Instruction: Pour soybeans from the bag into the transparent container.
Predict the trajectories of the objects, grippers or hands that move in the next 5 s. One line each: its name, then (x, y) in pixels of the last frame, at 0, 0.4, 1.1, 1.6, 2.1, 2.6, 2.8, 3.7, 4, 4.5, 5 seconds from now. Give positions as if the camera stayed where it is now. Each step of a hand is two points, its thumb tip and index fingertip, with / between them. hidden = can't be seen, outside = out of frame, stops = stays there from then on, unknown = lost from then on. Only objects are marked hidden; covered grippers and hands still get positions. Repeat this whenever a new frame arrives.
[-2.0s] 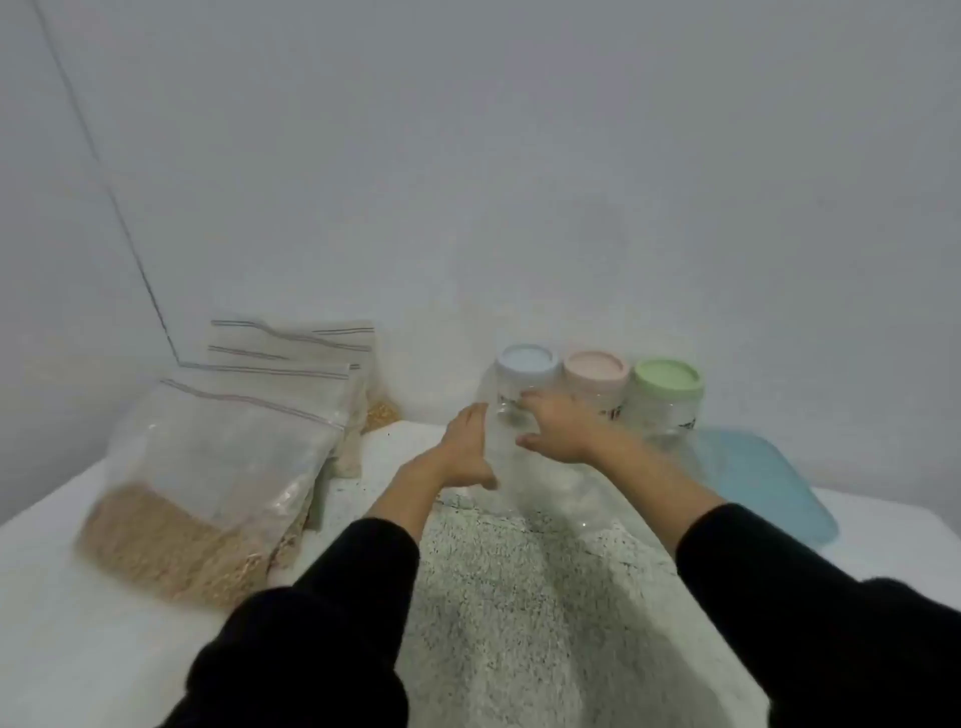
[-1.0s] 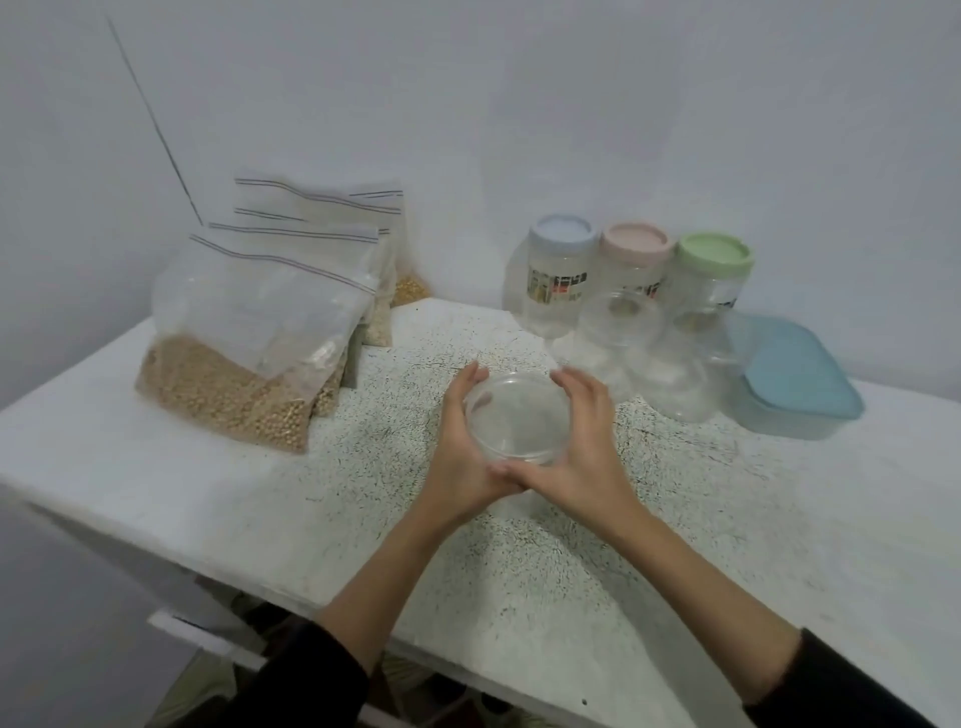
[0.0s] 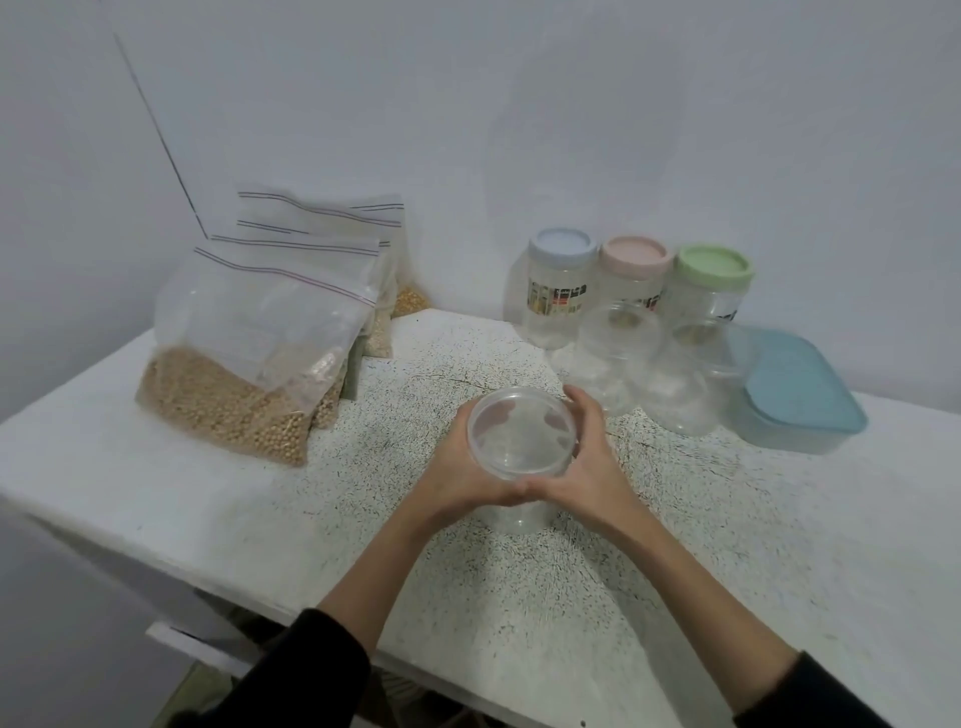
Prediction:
clear round lid: (521, 432) (521, 432) (523, 432) (635, 403) (586, 457) (612, 482) stops
zip bag of soybeans: (252, 357) (252, 357) (252, 357) (252, 357) (252, 357) (252, 357) (252, 357) (257, 356) (276, 348) (332, 344) (337, 346)
left hand: (547, 503)/(511, 403) (544, 508)/(505, 400) (540, 503)/(507, 402) (541, 510)/(505, 400) (541, 507)/(503, 405) (480, 500)/(433, 375) (361, 353)/(358, 323) (276, 268)/(272, 266) (275, 249)/(264, 250) (346, 264)/(339, 257) (351, 248)/(348, 256)
right hand: (501, 500)/(554, 389) (531, 474)/(562, 390) (514, 484)/(540, 374) (616, 455)/(646, 354) (564, 523)/(569, 407) (580, 422)/(575, 347) (447, 321)/(442, 288) (359, 275)/(356, 272) (392, 250)/(389, 243) (353, 261)/(357, 229) (358, 256)/(370, 251)

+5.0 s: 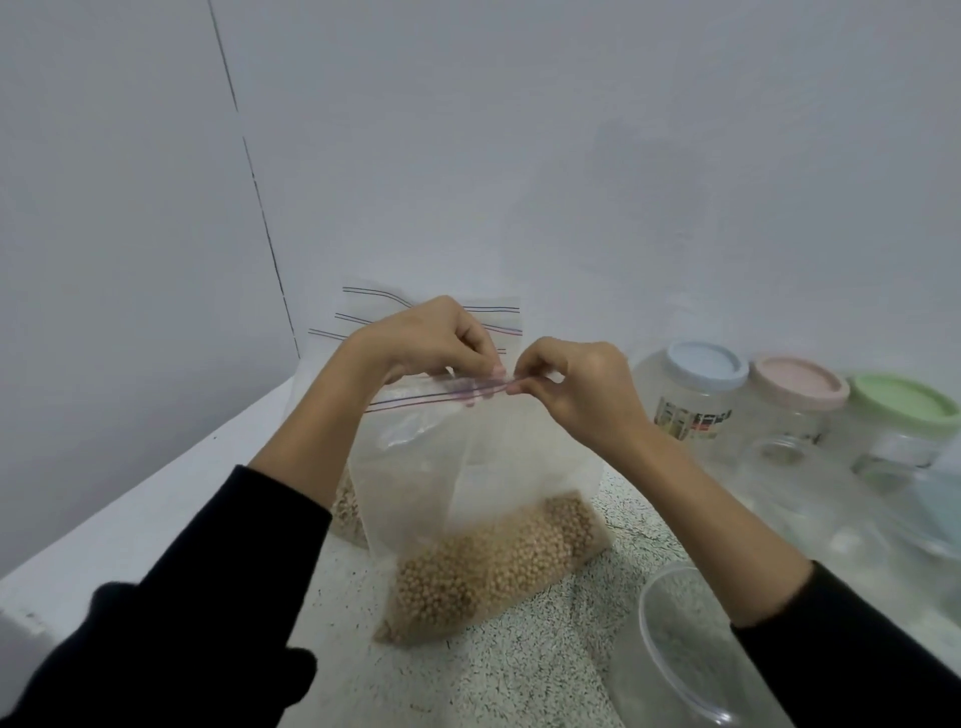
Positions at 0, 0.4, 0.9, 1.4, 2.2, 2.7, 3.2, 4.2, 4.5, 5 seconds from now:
zip bag of soybeans: (478, 495) (482, 501) (482, 503) (489, 492) (491, 488) (483, 481) (469, 461) (466, 382) (458, 375) (442, 374)
left hand: (499, 376)/(494, 383) (487, 382)/(495, 384) (478, 423)/(487, 407) (454, 404)/(466, 392) (393, 384)/(374, 387) (409, 376)/(391, 374) (403, 342)/(393, 299) (333, 368)/(405, 375) (322, 351)/(361, 351) (290, 366)/(343, 356)
right hand: (507, 386)/(519, 379) (506, 398)/(513, 394) (512, 408)/(521, 393) (615, 404)/(631, 395) (566, 368)/(570, 366) (441, 395)/(455, 391) (424, 357)/(441, 378) (431, 190)/(445, 217) (441, 219)/(446, 242) (428, 222)/(433, 244)

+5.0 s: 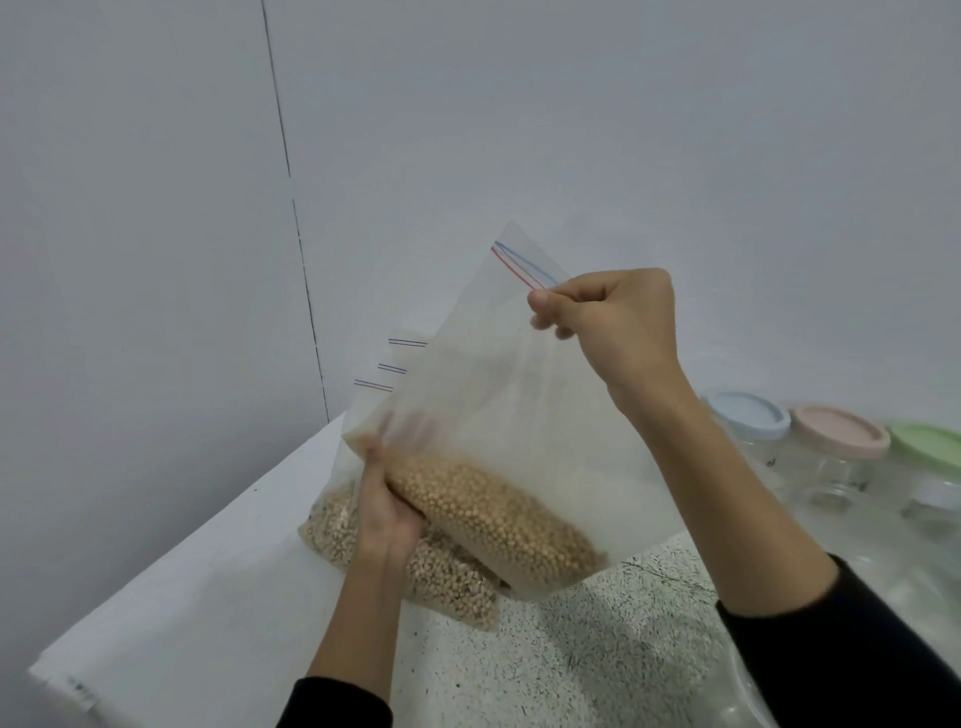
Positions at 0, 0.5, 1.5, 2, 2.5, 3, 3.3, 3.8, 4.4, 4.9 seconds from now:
zip bag of soybeans: (526, 428) (542, 420) (583, 423) (625, 423) (673, 484) (710, 497) (720, 503) (724, 502) (751, 515) (739, 517)
left hand: (375, 421)/(408, 409) (478, 509)/(512, 475) (500, 436)/(477, 422) (489, 395)/(508, 416) (528, 443)/(549, 459) (555, 436)/(582, 451) (576, 435)/(593, 453) (572, 423)/(606, 445) (628, 449)/(616, 448) (615, 463)/(599, 462)
right hand: (528, 291)/(536, 311) (535, 266)/(542, 291) (673, 277)/(672, 302) (784, 292)/(786, 304) (839, 365)/(845, 376) (903, 393)/(906, 386) (921, 400)/(910, 394) (937, 420)/(928, 409) (946, 415)/(937, 414) (912, 411)/(903, 411)

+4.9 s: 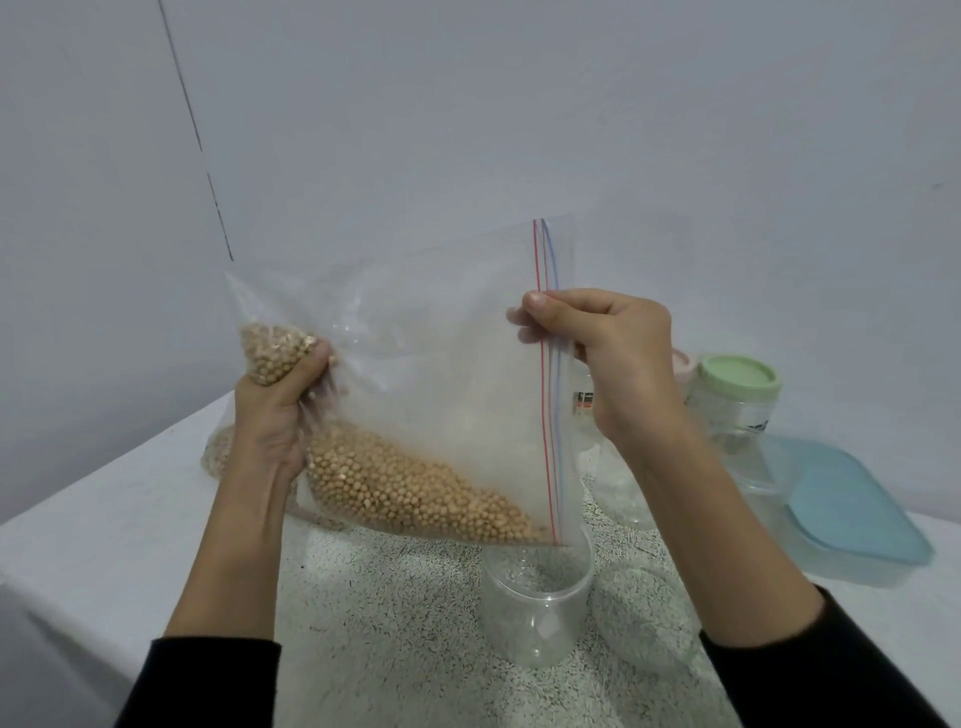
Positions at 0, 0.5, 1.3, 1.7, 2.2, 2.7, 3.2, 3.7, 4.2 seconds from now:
left hand: (327, 351)/(325, 353) (319, 327)/(319, 334) (310, 320)/(316, 326) (312, 308)/(311, 315) (316, 294)/(318, 302) (316, 299)/(318, 309) (321, 306)/(328, 315) (322, 302)/(326, 313) (301, 292)/(306, 305)
right hand: (527, 301)/(527, 302) (544, 292)/(542, 296) (544, 304)/(543, 308) (549, 303)/(547, 307) (567, 313)/(566, 313) (568, 322)/(568, 321) (570, 331)/(570, 328) (571, 330)/(571, 330) (560, 310)/(559, 310)

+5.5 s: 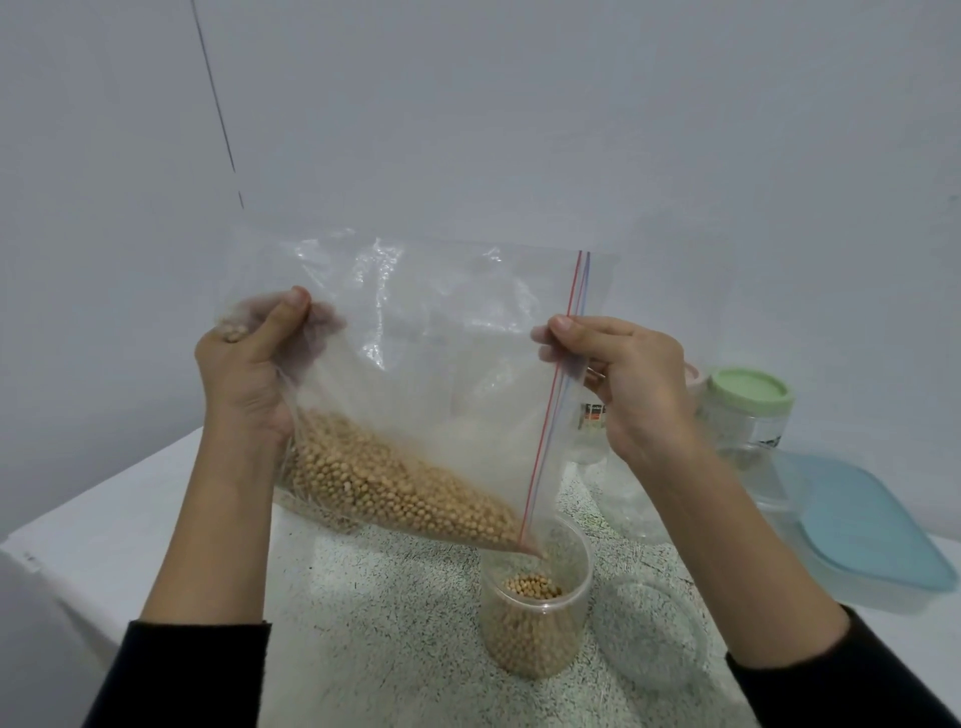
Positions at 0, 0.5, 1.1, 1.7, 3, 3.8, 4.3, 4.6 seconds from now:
zip bag of soybeans: (411, 387) (411, 388) (408, 383) (405, 369) (392, 382) (400, 383) (406, 382) (409, 385)
left hand: (306, 294)/(314, 306) (308, 295)/(314, 306) (302, 286)/(310, 296) (302, 277)/(308, 287) (284, 279)/(287, 294) (300, 280)/(304, 291) (302, 283)/(310, 292) (309, 282)/(313, 292)

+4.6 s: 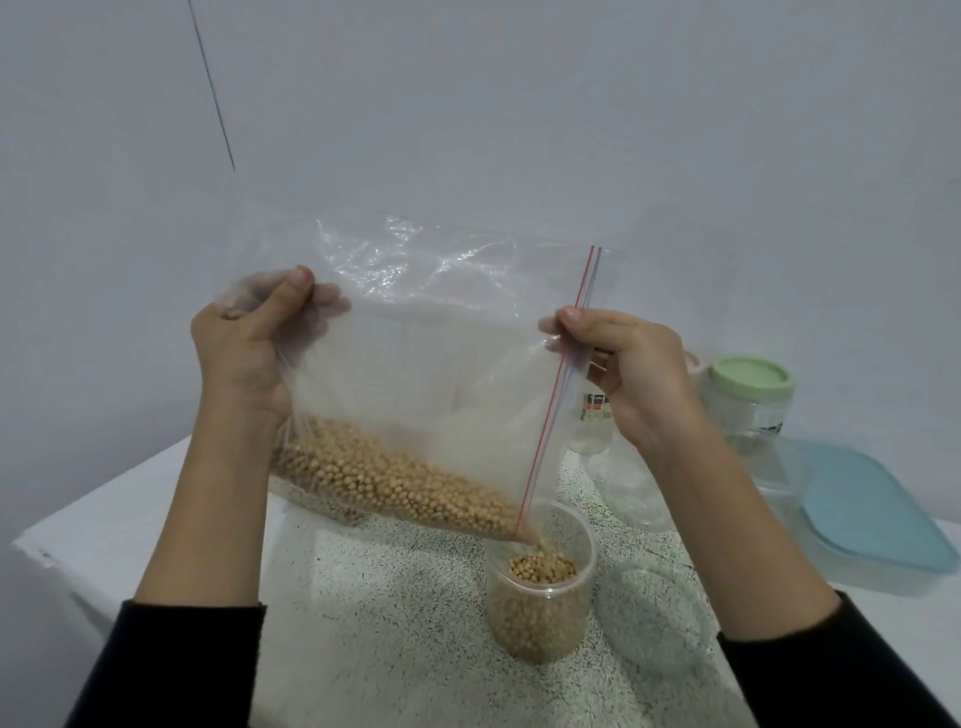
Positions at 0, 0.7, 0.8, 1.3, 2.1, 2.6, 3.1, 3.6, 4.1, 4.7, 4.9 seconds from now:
zip bag of soybeans: (411, 374) (418, 370) (413, 373) (417, 370) (431, 371) (443, 373) (445, 378) (433, 381) (422, 377) (411, 370) (410, 368)
left hand: (312, 275)/(316, 284) (317, 272)/(319, 278) (316, 274)/(319, 279) (319, 266)/(325, 276) (329, 274)/(333, 281) (340, 275)/(347, 282) (344, 275)/(351, 283) (338, 271)/(342, 279) (330, 264)/(341, 273) (316, 256)/(328, 266) (317, 255)/(327, 266)
right hand: (560, 313)/(557, 314) (557, 304)/(553, 304) (552, 307)/(549, 306) (558, 306)/(555, 306) (572, 307)/(568, 308) (588, 312)/(584, 312) (595, 321)/(591, 321) (585, 329)/(581, 330) (572, 321)/(572, 322) (559, 312)/(560, 311) (558, 306)/(556, 304)

